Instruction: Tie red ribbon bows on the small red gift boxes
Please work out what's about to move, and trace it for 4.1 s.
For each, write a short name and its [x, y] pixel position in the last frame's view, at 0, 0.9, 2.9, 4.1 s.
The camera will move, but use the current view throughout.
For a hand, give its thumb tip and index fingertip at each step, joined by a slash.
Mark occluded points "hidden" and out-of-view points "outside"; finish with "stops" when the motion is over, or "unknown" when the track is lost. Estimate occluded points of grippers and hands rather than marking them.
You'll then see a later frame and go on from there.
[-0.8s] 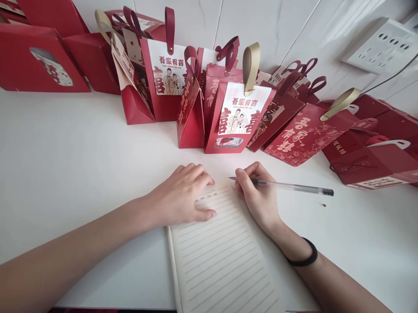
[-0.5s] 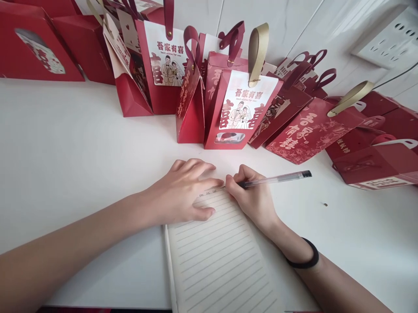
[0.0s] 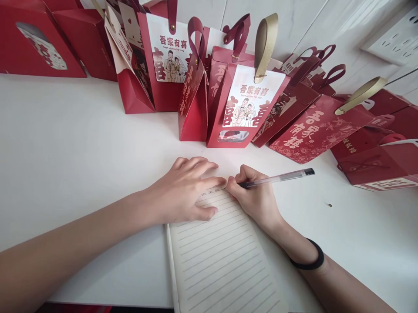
clear pen with black grip: [272, 179] [296, 183] [243, 180] [243, 180]
red triangular gift box with window: [36, 42] [36, 42] outside outside
left hand: [214, 207]/[223, 186] [215, 210]/[225, 182] outside unknown
right hand: [230, 178]/[246, 189] [253, 158]/[259, 166] [245, 161]/[242, 166] unknown

